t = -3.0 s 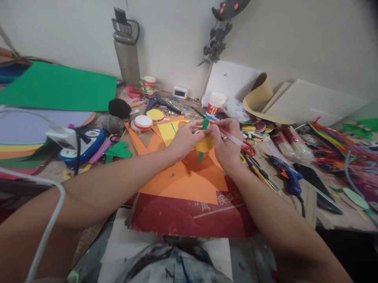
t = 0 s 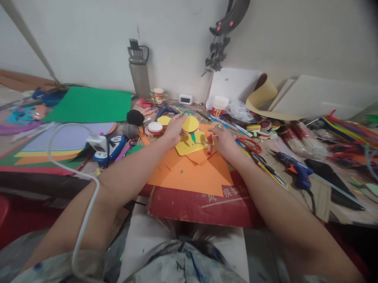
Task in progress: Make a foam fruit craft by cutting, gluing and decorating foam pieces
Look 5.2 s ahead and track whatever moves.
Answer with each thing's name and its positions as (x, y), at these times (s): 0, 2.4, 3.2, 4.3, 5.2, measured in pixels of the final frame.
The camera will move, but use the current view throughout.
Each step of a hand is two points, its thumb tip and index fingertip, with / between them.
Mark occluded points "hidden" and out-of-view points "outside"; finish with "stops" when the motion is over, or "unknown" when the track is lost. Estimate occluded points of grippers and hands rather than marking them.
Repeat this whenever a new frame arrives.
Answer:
round yellow foam fruit with green stem: (190, 124) (195, 139) stops
yellow foam offcut sheet: (190, 144) (190, 144) (181, 144) (194, 148) (194, 148)

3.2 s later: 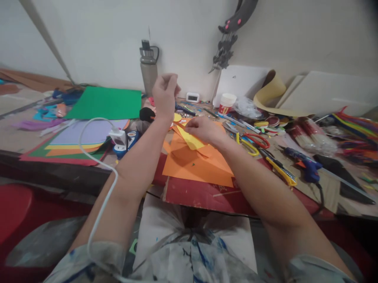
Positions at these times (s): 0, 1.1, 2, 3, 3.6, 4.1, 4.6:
yellow foam offcut sheet: (190, 138) (205, 141) stops
left hand: (176, 75)/(177, 81) (224, 124)/(217, 125) (224, 126)/(217, 124) (228, 124)/(217, 127) (229, 127)/(218, 127) (228, 123)/(217, 127) (226, 126)/(218, 129)
right hand: (185, 130)/(186, 132) (223, 115)/(223, 115) (220, 118)/(220, 115) (224, 109)/(226, 110) (224, 108)/(226, 110) (226, 107)/(230, 109) (228, 109)/(229, 106)

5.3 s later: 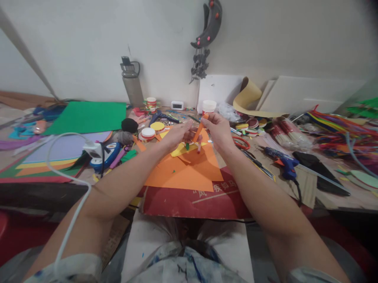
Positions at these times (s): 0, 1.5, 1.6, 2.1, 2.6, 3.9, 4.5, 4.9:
left hand: (199, 117)/(200, 132) (204, 137)/(200, 142) (204, 137)/(201, 142) (204, 137)/(204, 140) (203, 138)/(203, 141) (202, 139)/(202, 145) stops

